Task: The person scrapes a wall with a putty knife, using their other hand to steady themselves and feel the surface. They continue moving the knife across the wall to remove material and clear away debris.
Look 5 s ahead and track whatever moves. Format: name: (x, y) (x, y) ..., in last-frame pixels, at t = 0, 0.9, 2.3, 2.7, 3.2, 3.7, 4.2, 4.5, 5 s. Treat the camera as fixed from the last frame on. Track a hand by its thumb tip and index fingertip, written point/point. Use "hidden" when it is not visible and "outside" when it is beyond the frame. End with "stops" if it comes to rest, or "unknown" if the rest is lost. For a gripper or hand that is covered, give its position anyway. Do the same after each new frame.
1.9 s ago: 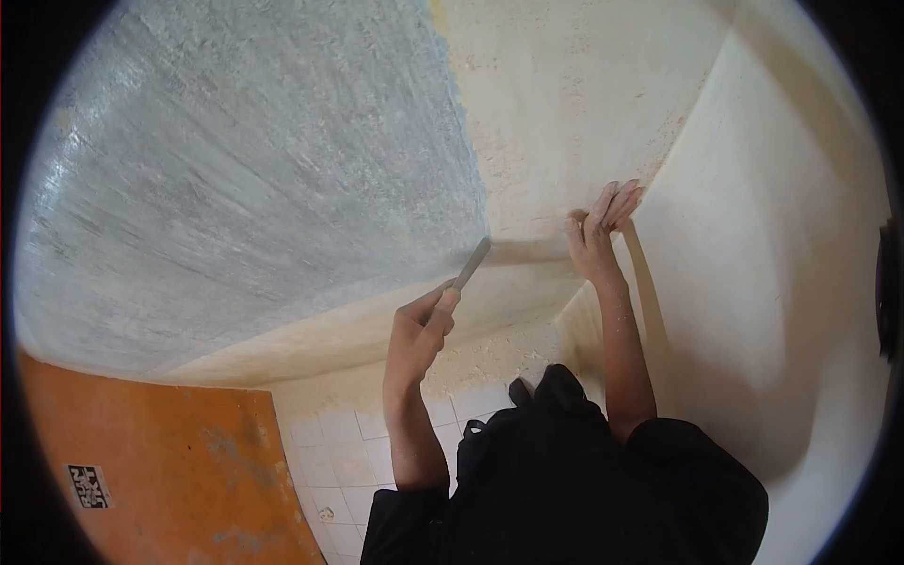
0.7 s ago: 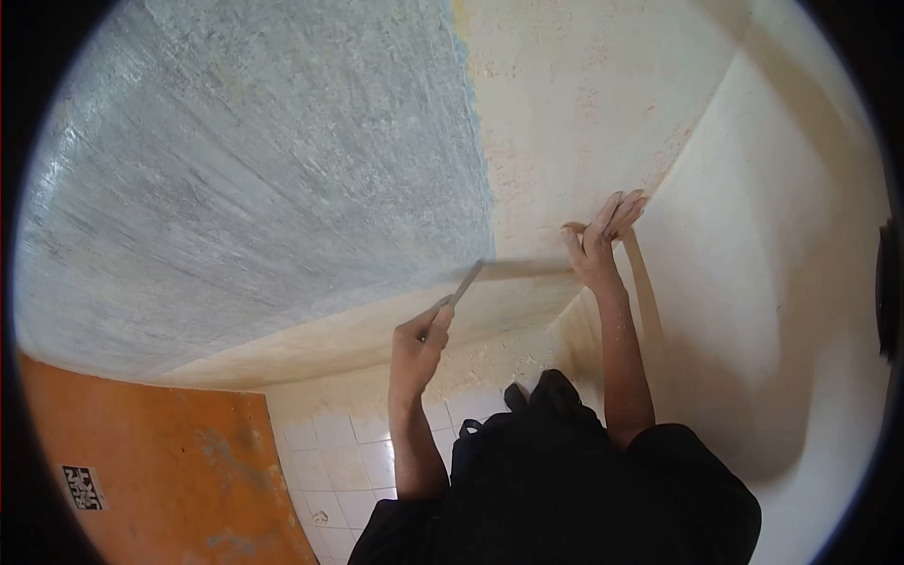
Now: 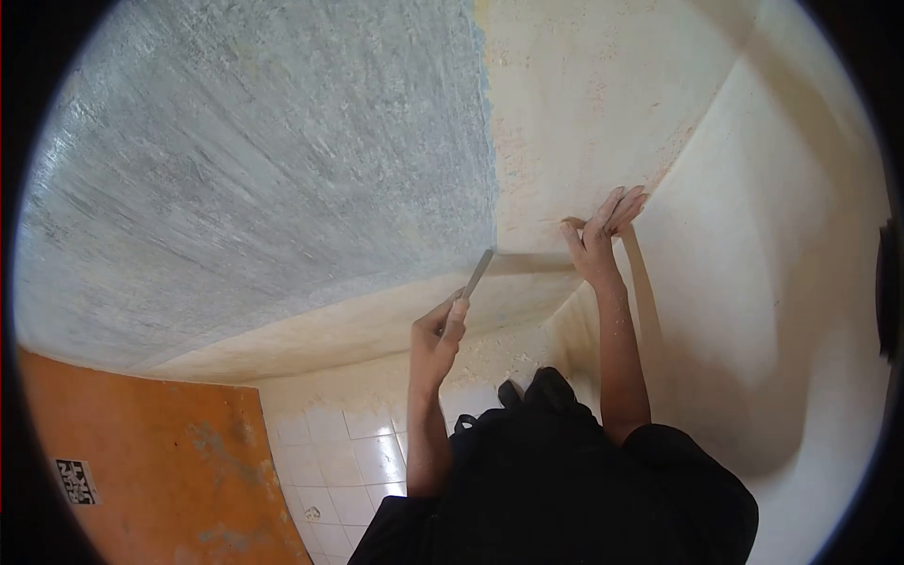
putty knife with green handle: (468, 291) (459, 295) (461, 299) (471, 303) (490, 301) (494, 297) (492, 297) (493, 296) (490, 279)
left hand: (461, 308)/(462, 298) (460, 304)/(457, 293) (458, 313)/(452, 302) (468, 314)/(480, 312) (493, 309)/(505, 313) (493, 306)/(509, 309) (490, 306)/(507, 308) (493, 304)/(510, 307) (490, 290)/(507, 292)

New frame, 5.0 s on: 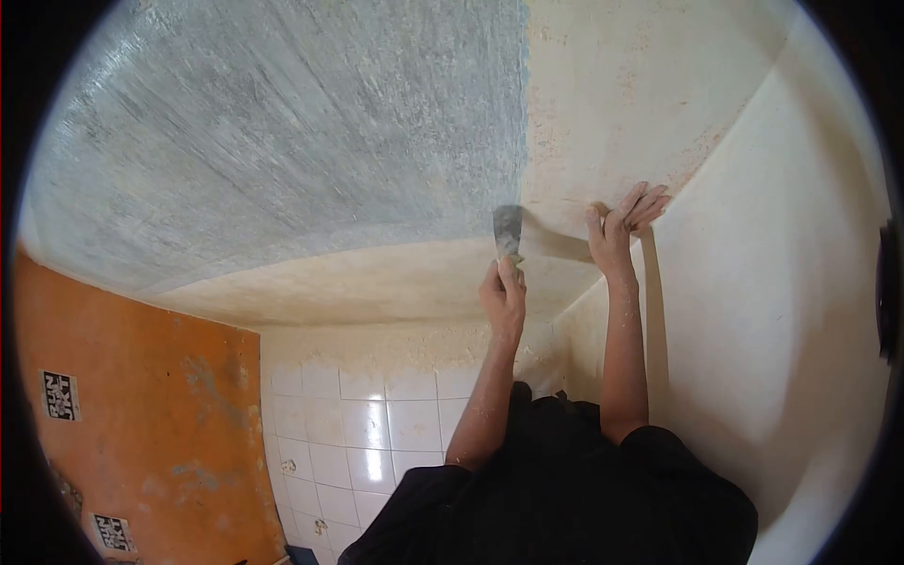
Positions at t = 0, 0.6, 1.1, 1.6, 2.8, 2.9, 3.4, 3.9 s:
putty knife with green handle: (507, 250) (505, 270) (505, 266) (506, 265) (509, 261) (509, 262) (509, 251) (511, 248)
left hand: (505, 259)/(521, 266) (505, 281)/(520, 285) (503, 274)/(520, 277) (500, 272)/(518, 275) (509, 273)/(524, 275) (510, 272)/(525, 272) (512, 267)/(527, 276) (513, 265)/(527, 276)

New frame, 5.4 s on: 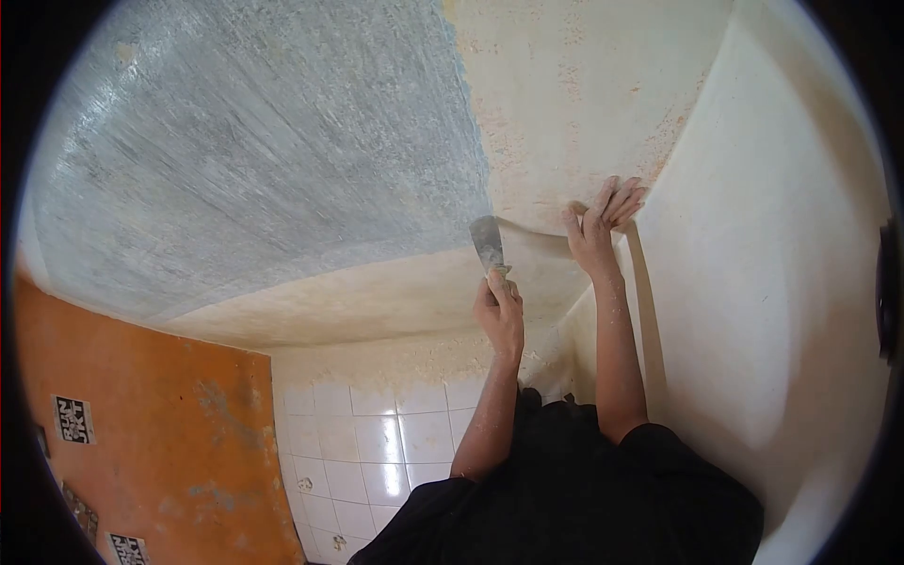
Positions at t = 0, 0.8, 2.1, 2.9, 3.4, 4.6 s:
putty knife with green handle: (493, 261) (479, 249) (491, 263) (496, 288) (492, 268) (445, 261)
left hand: (492, 272)/(509, 269) (482, 260)/(500, 255) (488, 276)/(509, 275) (492, 297)/(509, 301) (490, 274)/(505, 279) (438, 272)/(464, 274)

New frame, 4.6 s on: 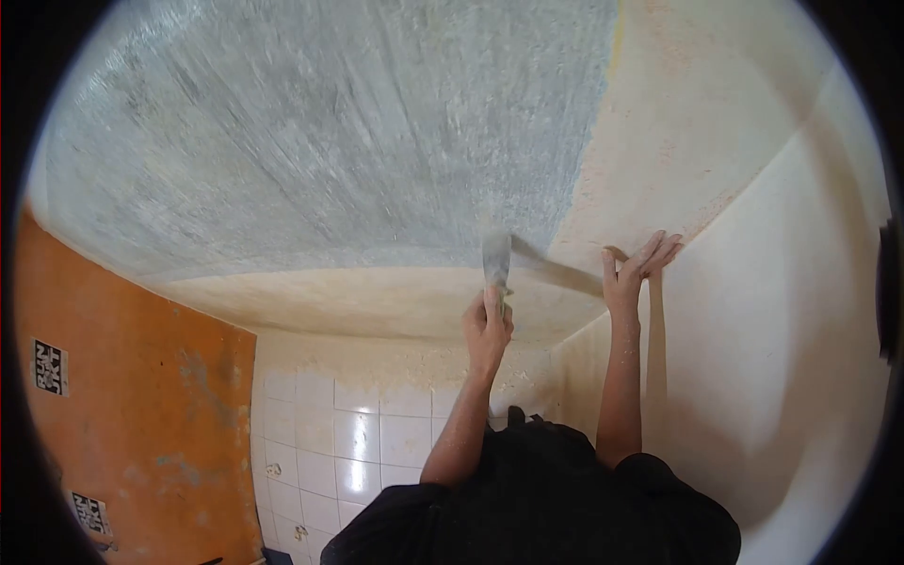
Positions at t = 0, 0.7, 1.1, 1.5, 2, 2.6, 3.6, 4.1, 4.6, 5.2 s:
putty knife with green handle: (496, 280) (471, 270) (477, 272) (478, 269) (488, 262) (489, 266) (491, 184) (460, 183) (452, 139) (470, 134)
left hand: (489, 290)/(510, 295) (463, 277)/(486, 284) (476, 290)/(496, 287) (460, 279)/(499, 275) (471, 275)/(509, 277) (472, 278)/(512, 280) (460, 208)/(509, 226) (427, 201)/(479, 213) (420, 161)/(488, 171) (432, 158)/(504, 166)
right hand: (602, 248)/(663, 231) (586, 241)/(659, 217) stops

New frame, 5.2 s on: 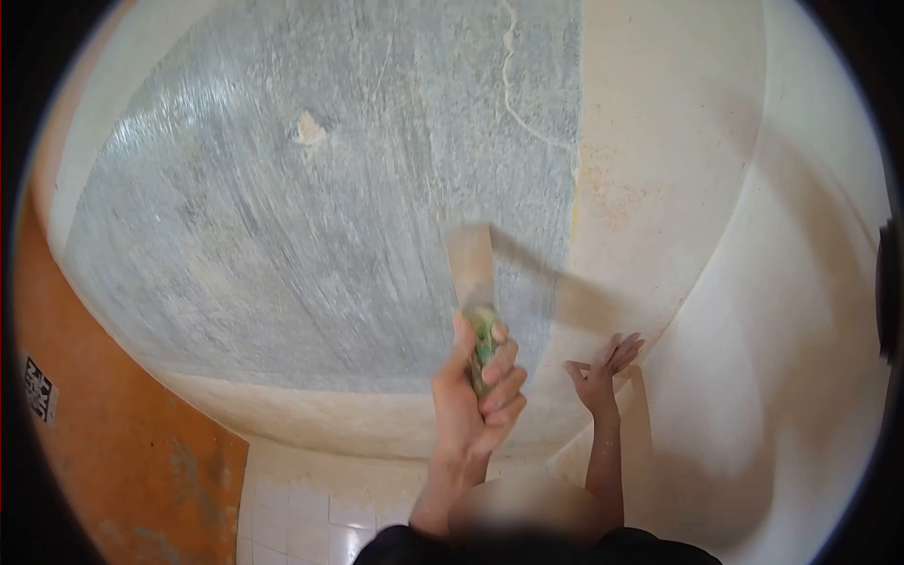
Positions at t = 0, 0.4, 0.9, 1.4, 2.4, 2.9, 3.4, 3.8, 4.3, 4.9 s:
putty knife with green handle: (477, 304) (491, 285) (540, 253) (584, 119) (655, 6) outside outside (650, 3) outside outside
left hand: (451, 319)/(500, 325) (465, 299)/(518, 302) (512, 264)/(565, 277) (549, 127)/(608, 153) (633, 6)/(690, 37) outside/(671, 21) outside/(684, 29) (594, 10)/(629, 46) (288, 328)/(313, 328) (294, 333)/(315, 331)
right hand: (564, 365)/(618, 334) (564, 364)/(618, 336) (564, 363)/(618, 337) (560, 366)/(612, 335) (561, 366)/(612, 335) (562, 365)/(613, 334) (605, 350)/(632, 315) (669, 45)/(636, 55) (660, 18)/(670, 60) (650, 4)/(666, 56)

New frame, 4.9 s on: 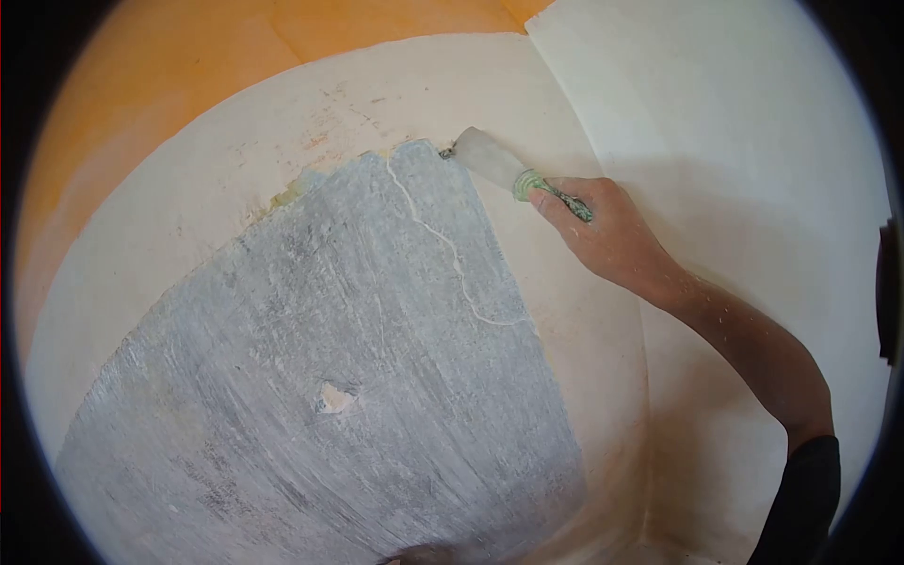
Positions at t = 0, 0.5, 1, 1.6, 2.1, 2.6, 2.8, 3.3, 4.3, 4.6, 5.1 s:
putty knife with green handle: (521, 181) (524, 170) (532, 158) (523, 148) (531, 172) (531, 175) (525, 160) (523, 164) (524, 141) (519, 125) (508, 120)
left hand: outside/(400, 563) outside/(403, 563) outside/(408, 564) outside outside outside outside outside/(407, 562) outside stops
right hand: (540, 195)/(554, 219) (544, 183)/(549, 190) (552, 169)/(551, 170) (547, 159)/(546, 162) (552, 180)/(568, 202) (546, 178)/(565, 211) (545, 170)/(562, 202) (540, 176)/(561, 206) (550, 147)/(543, 146) (544, 129)/(538, 128) (528, 125)/(524, 121)

